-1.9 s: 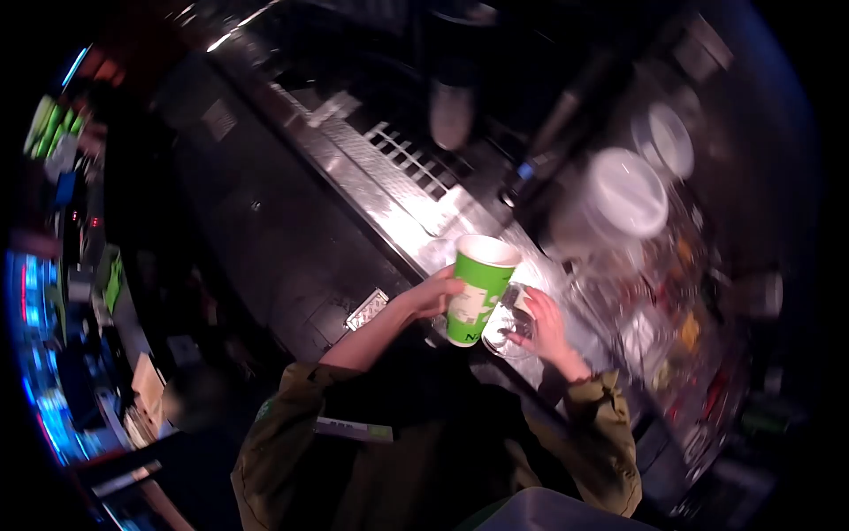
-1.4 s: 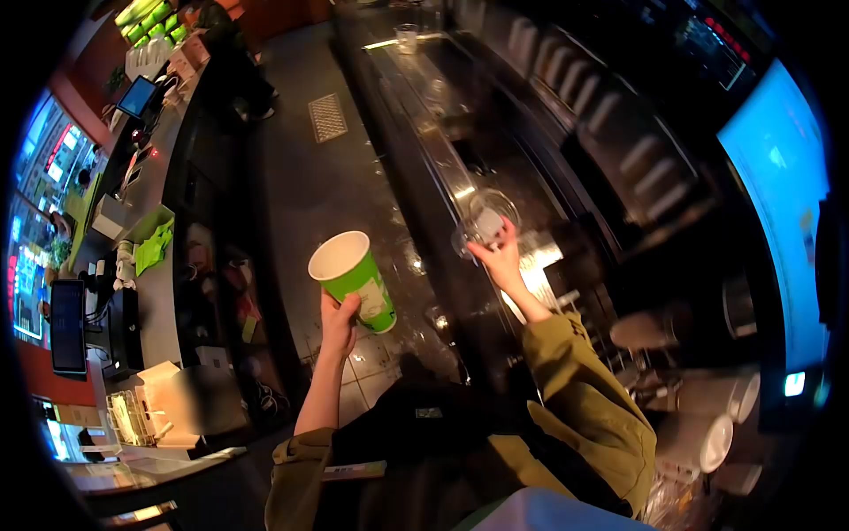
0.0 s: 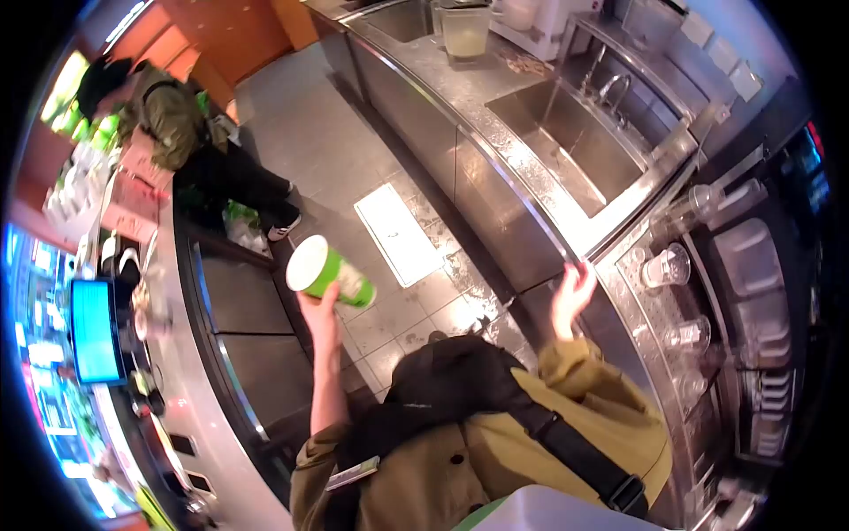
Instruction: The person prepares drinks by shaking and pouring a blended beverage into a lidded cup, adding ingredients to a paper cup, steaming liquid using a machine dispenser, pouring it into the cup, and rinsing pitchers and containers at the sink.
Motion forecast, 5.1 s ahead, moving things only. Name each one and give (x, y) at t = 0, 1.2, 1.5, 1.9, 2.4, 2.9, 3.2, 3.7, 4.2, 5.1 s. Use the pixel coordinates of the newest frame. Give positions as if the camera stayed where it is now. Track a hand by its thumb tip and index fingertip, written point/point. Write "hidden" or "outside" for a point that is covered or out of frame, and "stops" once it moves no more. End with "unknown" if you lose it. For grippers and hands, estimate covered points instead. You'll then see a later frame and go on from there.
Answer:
green paper cup: (329, 273) (484, 36) (511, 32) (522, 35) (537, 43) (535, 44) (536, 46) (537, 46) (534, 48) (463, 46)
translucent plastic pitcher: (517, 11) outside outside (554, 30) (557, 25) (552, 13) (548, 7) outside (546, 1) (527, 51)
left hand: (332, 279)/(305, 262) (487, 43)/(480, 33) (512, 39)/(506, 29) (519, 43)/(515, 27) (529, 51)/(533, 33) (529, 53)/(530, 36) (532, 55)/(530, 38) (534, 54)/(532, 38) (532, 57)/(530, 41) (470, 55)/(458, 42)
right hand: (573, 261)/(581, 253) (540, 15)/(543, 18) (571, 34)/(574, 36) (579, 59)/(580, 61) (585, 43)/(590, 42) (576, 23)/(584, 23) (570, 17)/(576, 15) (562, 13)/(563, 7) (564, 21)/(568, 16) (530, 71)/(530, 74)

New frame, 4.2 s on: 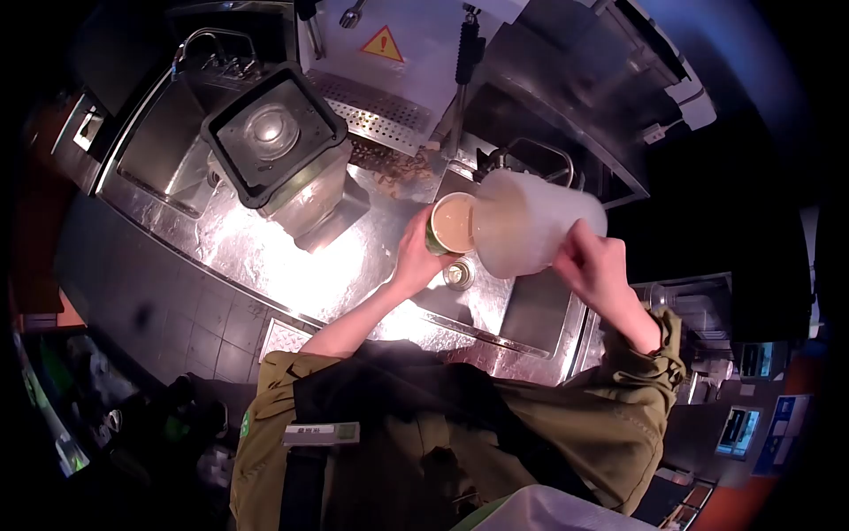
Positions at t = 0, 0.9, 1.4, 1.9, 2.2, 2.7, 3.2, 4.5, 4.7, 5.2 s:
green paper cup: (452, 224) (327, 276) (339, 274) (287, 346) (222, 473) outside outside hidden hidden hidden
translucent plastic pitcher: (535, 223) (415, 196) (410, 200) (410, 200) (410, 200) (410, 200) (410, 200) (410, 200) (410, 200) hidden
left hand: (459, 253)/(435, 205) (352, 293)/(311, 269) (359, 291)/(286, 258) (295, 361)/(212, 361) (233, 485)/(181, 496) outside outside (392, 526)/(391, 523) (521, 497)/(527, 491) (636, 448)/(642, 441)
right hand: (563, 255)/(576, 249) (434, 231)/(436, 235) (486, 272)/(487, 262) (455, 302)/(454, 293) (356, 364)/(351, 357) (235, 495)/(231, 491) (213, 500)/(209, 497) (444, 523)/(444, 520) (547, 513)/(554, 508) (617, 467)/(621, 463)

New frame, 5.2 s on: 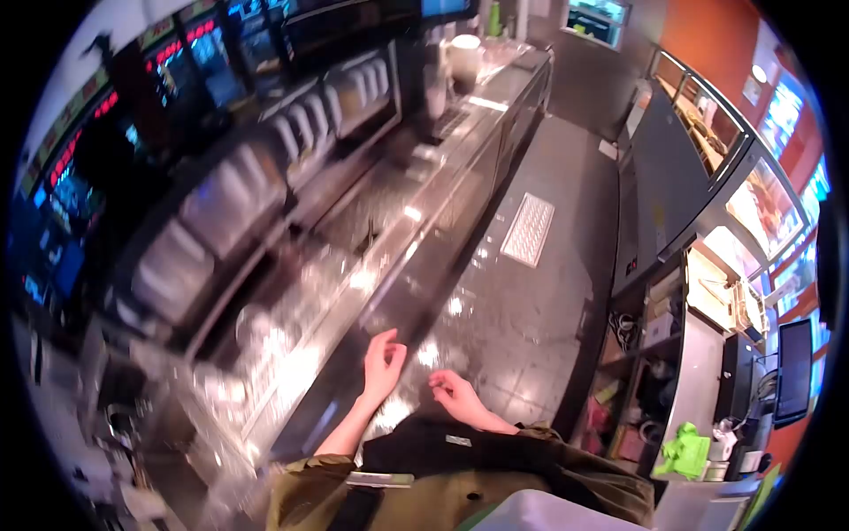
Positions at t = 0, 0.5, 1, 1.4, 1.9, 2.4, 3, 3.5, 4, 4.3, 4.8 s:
tall clear shaker cup: (435, 88) (435, 88) (432, 82) (427, 94) (361, 203) (303, 244) (298, 232) (299, 241) (304, 240) (307, 242) (295, 244)
metal ice scoop: hidden hidden hidden hidden hidden (368, 245) (403, 225) (383, 196) (291, 178) (285, 182) (345, 194)
left hand: (403, 347)/(395, 329) (457, 87)/(436, 74) (446, 73)/(426, 70) (433, 82)/(412, 86) (374, 182)/(363, 185) (314, 215)/(302, 231) (300, 211)/(263, 202) (307, 215)/(263, 212) (305, 218)/(258, 207) (307, 215)/(255, 206) (309, 273)/(293, 290)
right hand: (439, 388)/(435, 377) (526, 212)/(526, 210) (517, 125)/(516, 125) (495, 111)/(493, 111) (389, 173)/(384, 175) (369, 231)/(367, 228) (399, 207)/(393, 209) (384, 180)/(385, 186) (296, 149)/(293, 155) (275, 145)/(274, 147) (343, 178)/(345, 173)

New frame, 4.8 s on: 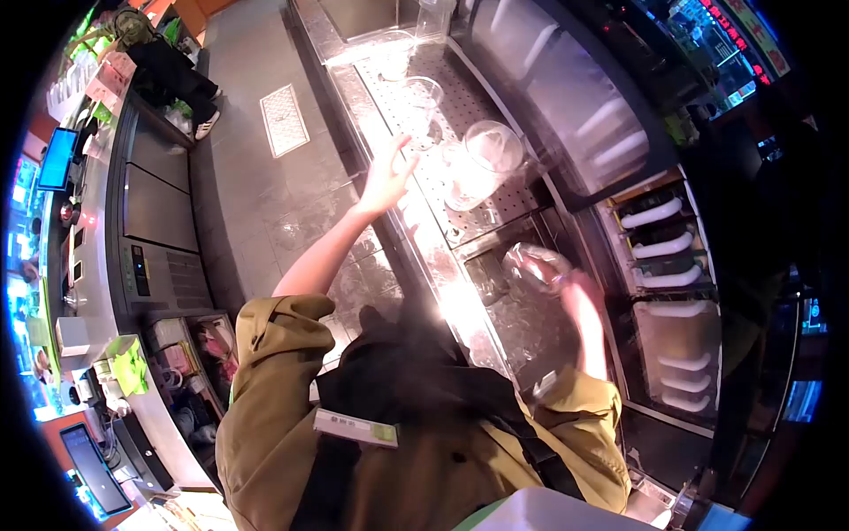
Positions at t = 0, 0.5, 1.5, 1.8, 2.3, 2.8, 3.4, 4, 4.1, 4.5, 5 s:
left hand: (417, 160)/(408, 136) (252, 116)/(255, 116) outside outside (383, 8)/(387, 9) (381, 8)/(387, 11) (371, 20)/(376, 22) (376, 18)/(381, 20) (375, 19)/(379, 21) outside/(366, 1) outside
right hand: (557, 274)/(568, 283) (392, 211)/(402, 224) outside outside outside outside outside outside outside outside outside

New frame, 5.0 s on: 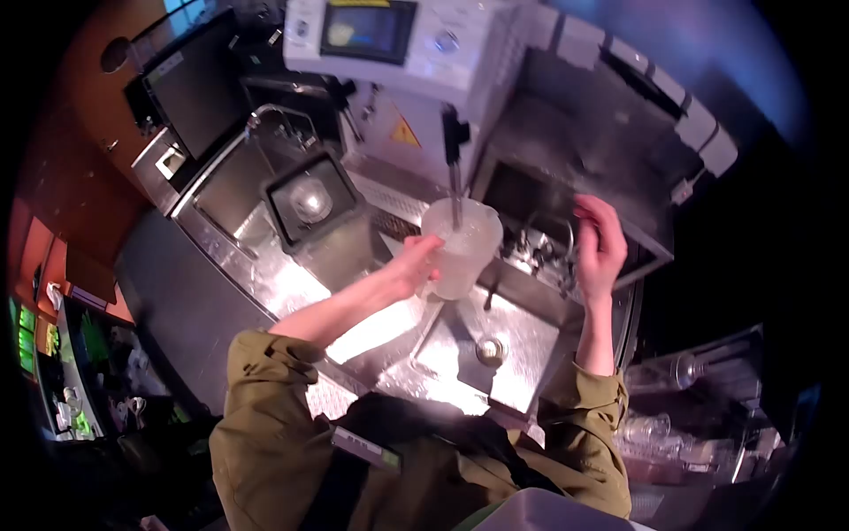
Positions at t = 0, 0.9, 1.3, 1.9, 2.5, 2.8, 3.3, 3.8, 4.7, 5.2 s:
translucent plastic pitcher: (459, 246) (409, 165) (407, 156) (404, 159) (409, 167) (412, 166) (407, 161) (408, 161) (403, 262) (369, 290)
white cloth: hidden outside outside (387, 47) (396, 88) (393, 80) (386, 78) (363, 62) (478, 216) (432, 209)
left hand: (441, 243)/(432, 240) (388, 160)/(390, 161) (378, 156)/(385, 159) (379, 156)/(386, 159) (388, 162)/(387, 165) (392, 162)/(385, 164) (386, 159)/(382, 164) (387, 159)/(382, 163) (368, 259)/(377, 262) (334, 297)/(341, 292)
right hand: (585, 222)/(582, 199) outside outside (406, 32)/(387, 19) (413, 85)/(403, 62) (407, 75)/(401, 52) (399, 74)/(394, 54) (378, 68)/(379, 44) (500, 219)/(487, 207) (441, 199)/(440, 193)

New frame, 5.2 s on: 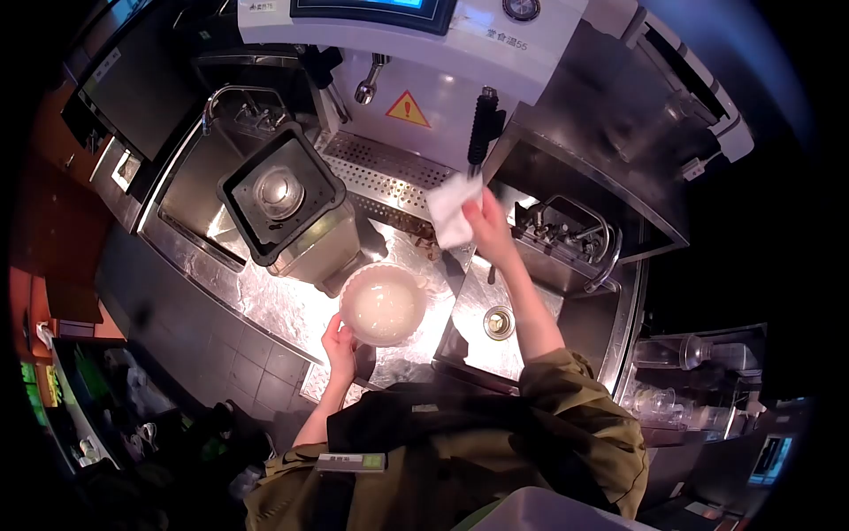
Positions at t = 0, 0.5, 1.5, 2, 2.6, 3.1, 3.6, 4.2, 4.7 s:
translucent plastic pitcher: (383, 305) (388, 311) (384, 317) (410, 319) (518, 335) (504, 328) (563, 311) (543, 349) (613, 485)
white cloth: (454, 210) (451, 173) (418, 75) hidden hidden hidden hidden hidden hidden
left hand: (346, 322)/(350, 310) (349, 330)/(351, 309) (351, 339)/(344, 312) (394, 352)/(376, 314) (488, 317)/(493, 329) (505, 330)/(489, 318) (550, 326)/(539, 298) (530, 359)/(526, 359) (621, 470)/(611, 474)
right hand: (469, 201)/(463, 189) (471, 192)/(477, 159) (416, 61)/(455, 35) (552, 61)/(559, 55) unknown

